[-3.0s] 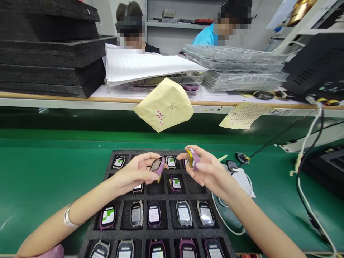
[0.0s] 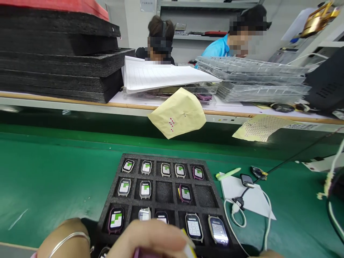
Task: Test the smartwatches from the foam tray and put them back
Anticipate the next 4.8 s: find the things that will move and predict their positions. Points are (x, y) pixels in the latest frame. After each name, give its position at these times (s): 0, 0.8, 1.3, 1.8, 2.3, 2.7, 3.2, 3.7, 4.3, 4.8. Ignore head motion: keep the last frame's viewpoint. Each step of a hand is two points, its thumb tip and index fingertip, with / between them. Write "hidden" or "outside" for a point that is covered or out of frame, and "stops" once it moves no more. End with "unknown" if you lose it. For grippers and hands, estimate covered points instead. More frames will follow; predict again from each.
purple smartwatch: hidden hidden hidden hidden (165, 173) (162, 172) (160, 169) (156, 170) (160, 177) (165, 183)
purple smartwatch: hidden hidden hidden (189, 165) (193, 168) (191, 171) (190, 173) (186, 178) (191, 186) (193, 185)

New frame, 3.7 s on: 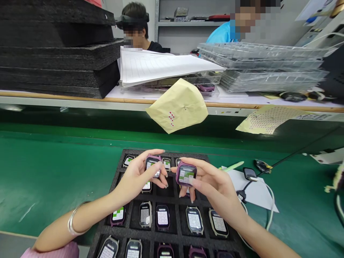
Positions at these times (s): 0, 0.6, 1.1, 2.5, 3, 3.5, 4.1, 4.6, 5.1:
purple smartwatch: (153, 167) (158, 174) (165, 180) (177, 189) (167, 165) stops
purple smartwatch: (186, 174) (191, 183) (194, 181) (211, 191) (196, 168) (196, 168) (196, 168) (196, 168) hidden
black foam tray: (163, 201) (163, 201) (163, 201) (163, 201) (163, 201) (164, 187) (165, 178) stops
cream smartwatch: (146, 214) (146, 214) (146, 214) (146, 214) (146, 214) (146, 214) (146, 214) (149, 183) (158, 158)
purple smartwatch: (162, 216) (162, 216) (162, 216) (162, 216) (162, 216) (162, 216) (162, 216) (163, 184) (184, 160)
left hand: (162, 162)/(165, 151) (167, 184)/(167, 156) (170, 190)/(170, 163) (172, 196)/(173, 193) (155, 189)/(159, 169) (121, 185)/(124, 170) (143, 188)/(147, 180) (150, 189)/(151, 178) (154, 169)/(163, 155)
right hand: (189, 177)/(181, 158) (192, 194)/(184, 164) (193, 189)/(188, 169) (216, 237)/(212, 195) (231, 233)/(230, 198) (217, 203)/(213, 186) (184, 188)/(178, 180) (165, 191)/(165, 181) (189, 168)/(177, 148)

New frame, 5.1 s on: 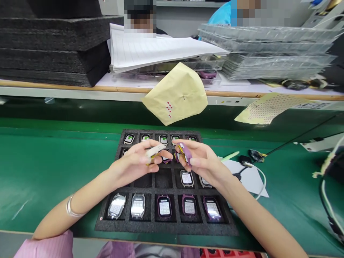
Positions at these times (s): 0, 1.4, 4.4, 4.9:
purple smartwatch: (184, 153) (189, 162) hidden hidden
left hand: (152, 163)/(161, 147) (165, 171)/(164, 146) unknown
right hand: (188, 161)/(176, 140) (189, 154)/(180, 147) unknown

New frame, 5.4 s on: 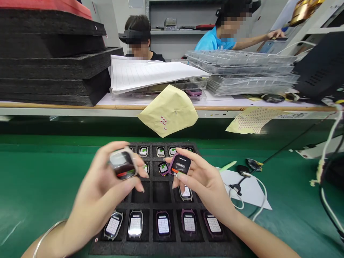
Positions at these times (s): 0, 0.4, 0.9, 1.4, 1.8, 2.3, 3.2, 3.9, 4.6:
cream smartwatch: (123, 164) (149, 168) (149, 172) (141, 169) (143, 169) (139, 170) (142, 181) (142, 188) (142, 193)
purple smartwatch: (180, 165) (176, 168) (181, 171) (174, 169) (178, 172) (173, 174) (165, 182) (160, 190) (160, 190)
left hand: (133, 177)/(130, 151) (161, 175)/(157, 156) (157, 171)/(160, 158) (156, 180)/(155, 153) (156, 175)/(156, 156) (152, 170)/(152, 156) (150, 193)/(151, 166) (145, 195)/(147, 182) (143, 195)/(143, 189)
right hand: (179, 172)/(177, 149) (177, 170)/(172, 153) (180, 166)/(174, 158) (173, 177)/(168, 154) (179, 167)/(172, 156) (174, 182)/(167, 158) (166, 191)/(158, 171) (179, 192)/(171, 181) (185, 195)/(180, 189)

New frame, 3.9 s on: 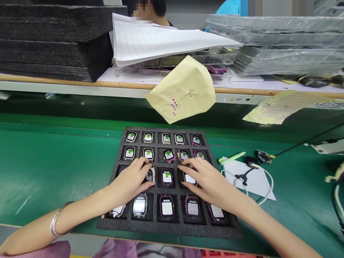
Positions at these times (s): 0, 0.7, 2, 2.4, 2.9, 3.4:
purple smartwatch: hidden hidden (137, 167) (164, 156) (157, 160) (157, 160)
cream smartwatch: (189, 177) (189, 177) (186, 178) (197, 170) (183, 154) (185, 157)
left hand: (151, 181)/(154, 168) (149, 180)/(149, 174) (140, 177)/(139, 162) (168, 170)/(167, 148) (160, 168)/(167, 148) (159, 161)/(165, 147)
right hand: (187, 180)/(179, 169) (193, 182)/(187, 176) (188, 184)/(189, 176) (193, 174)/(192, 168) (179, 160)/(173, 141) (185, 156)/(178, 141)

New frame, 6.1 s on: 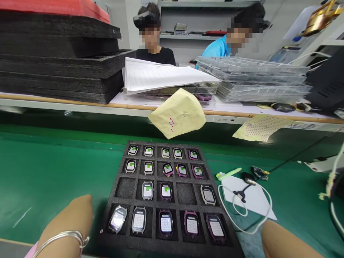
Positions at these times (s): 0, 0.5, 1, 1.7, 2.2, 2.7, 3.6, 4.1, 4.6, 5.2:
purple smartwatch: hidden hidden (133, 156) (159, 168) (155, 166) (155, 167) (153, 169) (140, 176) (124, 187) (124, 186)
cream smartwatch: hidden hidden (198, 162) (191, 168) (188, 167) (190, 170) (186, 173) (181, 188) (184, 191) (184, 191)

